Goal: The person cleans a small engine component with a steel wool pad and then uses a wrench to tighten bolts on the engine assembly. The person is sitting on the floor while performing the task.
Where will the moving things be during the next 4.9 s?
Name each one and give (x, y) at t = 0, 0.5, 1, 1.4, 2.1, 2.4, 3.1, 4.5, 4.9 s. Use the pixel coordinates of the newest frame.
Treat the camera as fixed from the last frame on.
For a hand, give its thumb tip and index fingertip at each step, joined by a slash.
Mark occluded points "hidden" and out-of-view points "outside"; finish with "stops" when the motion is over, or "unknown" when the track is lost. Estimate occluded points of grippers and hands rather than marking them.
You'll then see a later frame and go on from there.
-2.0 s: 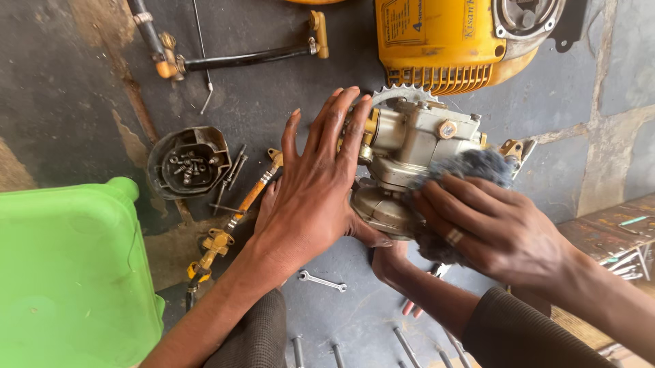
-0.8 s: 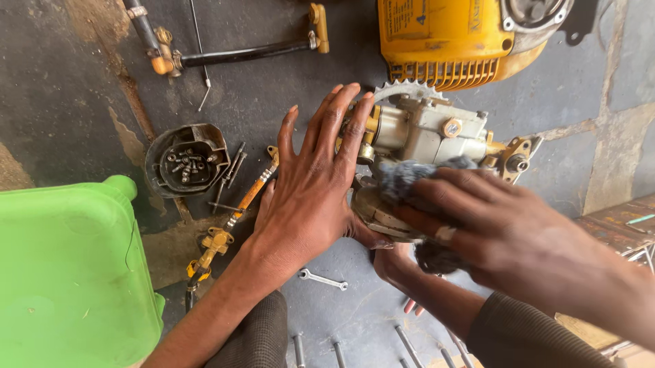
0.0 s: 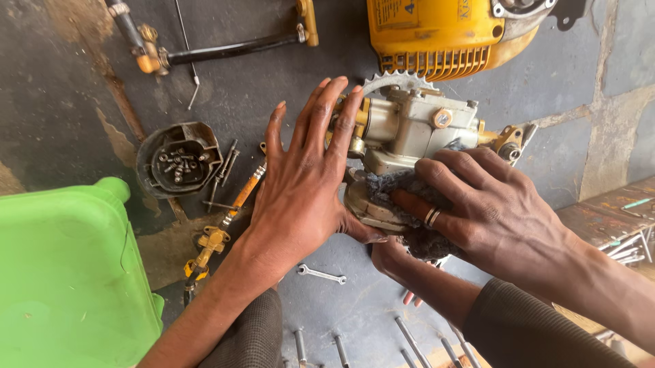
blue-grey scrubbing pad: (409, 194) (504, 192) (410, 194) (419, 203) (538, 160) (495, 140) (470, 146) (472, 116) (514, 63)
left hand: (359, 208)/(352, 92) (374, 212)/(351, 93) (347, 201)/(354, 95) (346, 190)/(355, 95) (363, 212)/(355, 91) (378, 259)/(351, 99) (381, 253)/(353, 97) stops
right hand: (418, 245)/(397, 200) (479, 224)/(470, 202) (443, 236)/(407, 200) (420, 249)/(433, 195) (523, 168)/(509, 125) (473, 201)/(462, 151) (482, 175)/(486, 90) (488, 147)/(491, 123) (493, 93)/(530, 80)

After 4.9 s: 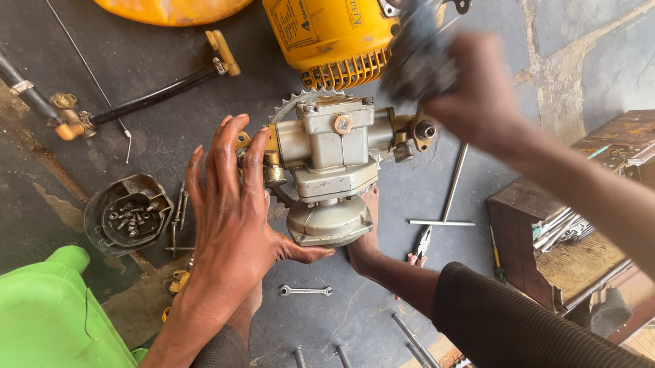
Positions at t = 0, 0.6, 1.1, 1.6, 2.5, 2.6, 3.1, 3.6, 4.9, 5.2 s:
blue-grey scrubbing pad: (420, 56) (411, 108) (394, 85) (406, 111) (411, 81) (427, 58) (400, 130) (396, 125) (394, 105) (397, 103)
right hand: (409, 88)/(439, 69) (411, 135)/(402, 98) (402, 113)/(387, 63) (423, 137)/(388, 90) (399, 104)/(395, 57) (402, 103)/(406, 45) (421, 146)/(391, 95) (405, 153)/(393, 95) (421, 124)/(387, 59) (411, 125)/(385, 63)

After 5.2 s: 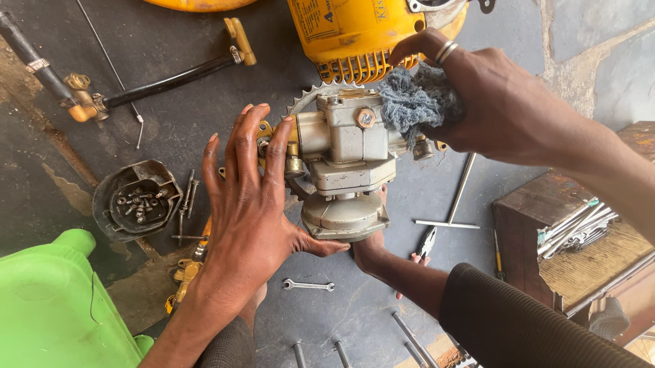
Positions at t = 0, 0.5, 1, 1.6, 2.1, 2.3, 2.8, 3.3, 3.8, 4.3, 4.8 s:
blue-grey scrubbing pad: (418, 100) (488, 41) (414, 106) (317, 66) (300, 86) (366, 72) (412, 24) (383, 99) (411, 222) (402, 178) (402, 178)
left hand: (340, 265)/(283, 121) (342, 264)/(283, 120) (343, 264)/(285, 118) (345, 260)/(285, 120) (346, 268)/(286, 124) (346, 266)/(282, 124) (344, 264)/(279, 107) (347, 260)/(274, 113) (245, 211)/(151, 124) (80, 86)/(62, 87) (87, 107)/(68, 82)
right hand: (430, 123)/(408, 59) (443, 81)/outside (424, 107)/(397, 83) (347, 86)/(370, 90) (337, 87)/(326, 77) (392, 72)/(385, 61) (422, 28)/(418, 29) (404, 139)/(387, 110) (429, 234)/(407, 201) (421, 245)/(403, 203) (391, 245)/(386, 194)

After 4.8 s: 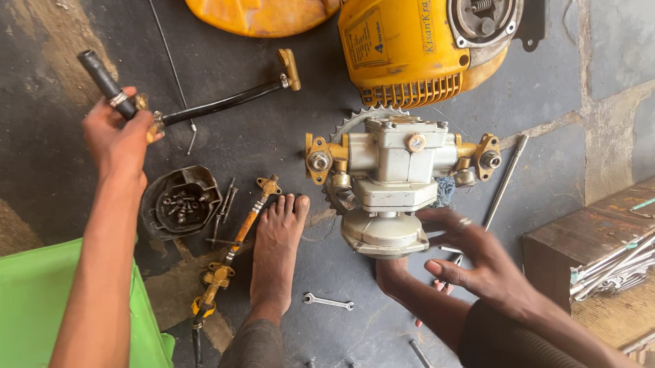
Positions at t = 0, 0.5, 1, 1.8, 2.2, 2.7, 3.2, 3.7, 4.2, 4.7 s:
silver pump assembly with brass fittings: (397, 179) (390, 180) (395, 181) (418, 166) (577, 177) (467, 183) (443, 184) (426, 186) (419, 185) (415, 188)
black hose with brass elbow fittings: (182, 116) (195, 136) (199, 141) (187, 125) (269, 120) (322, 188) (315, 187) (320, 194) (315, 190) (310, 189)
left hand: (150, 114)/(136, 91) (166, 143)/(145, 122) (170, 152)/(152, 132) (151, 154)/(140, 139) (250, 169)/(200, 119) (352, 204)/(323, 167) (342, 203)/(314, 163) (344, 202)/(314, 164) (347, 197)/(313, 164) (335, 197)/(332, 143)
right hand: (425, 266)/(419, 216) (392, 263)/(394, 205) (390, 258)/(389, 213) (457, 235)/(421, 211) (559, 263)/(494, 215) (531, 266)/(476, 230) (473, 250)/(447, 220) (451, 247)/(427, 224) (442, 252)/(416, 223) (435, 253)/(403, 223)

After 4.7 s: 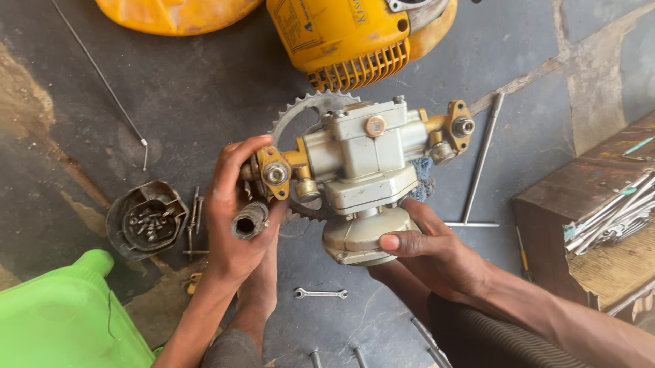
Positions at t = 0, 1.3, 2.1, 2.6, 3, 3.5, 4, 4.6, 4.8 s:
silver pump assembly with brass fittings: (368, 174) (377, 171) (391, 163) (391, 163) (382, 170) (366, 175) stops
black hose with brass elbow fittings: (252, 194) (268, 204) (259, 211) stops
long dark bolt: (195, 216) (195, 216) hidden hidden (176, 178) (221, 205) (230, 211) (224, 202) (228, 209)
left hand: (286, 196)/(266, 142) (292, 194)/(269, 141) (196, 198)/(190, 179) (216, 204)/(213, 191) (153, 203)/(154, 188) (195, 215)/(196, 201) (202, 224)/(207, 212) (200, 205)/(208, 196) (199, 220)/(205, 207)
right hand: (395, 240)/(372, 208) (402, 236)/(378, 207) (419, 222)/(385, 203) (420, 225)/(388, 208) (402, 228)/(385, 201) (392, 242)/(364, 209) (387, 241)/(360, 205) (385, 243)/(357, 206) (386, 244)/(360, 211)

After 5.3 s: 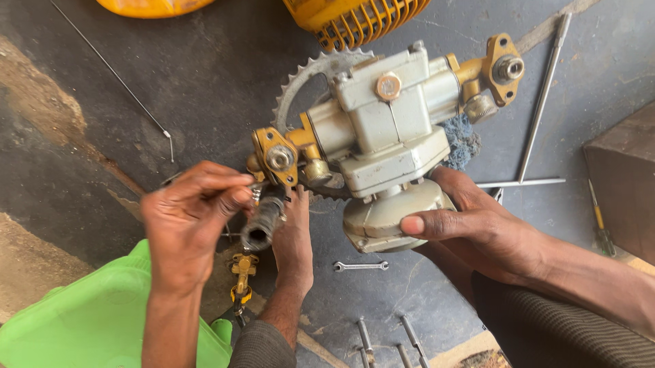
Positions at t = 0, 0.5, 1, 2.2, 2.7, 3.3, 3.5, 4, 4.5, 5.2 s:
left hand: (248, 196)/(243, 179) (240, 193)/(231, 186) (238, 191)/(230, 187) (252, 187)/(250, 179) (249, 188)/(251, 178) (253, 191)/(256, 187) (255, 191)/(255, 188) (247, 194)/(254, 189) (251, 190)/(249, 178) (260, 188)/(253, 175)
right hand: (418, 223)/(387, 179) (418, 226)/(398, 186) (415, 226)/(402, 186) (420, 227)/(398, 183) stops

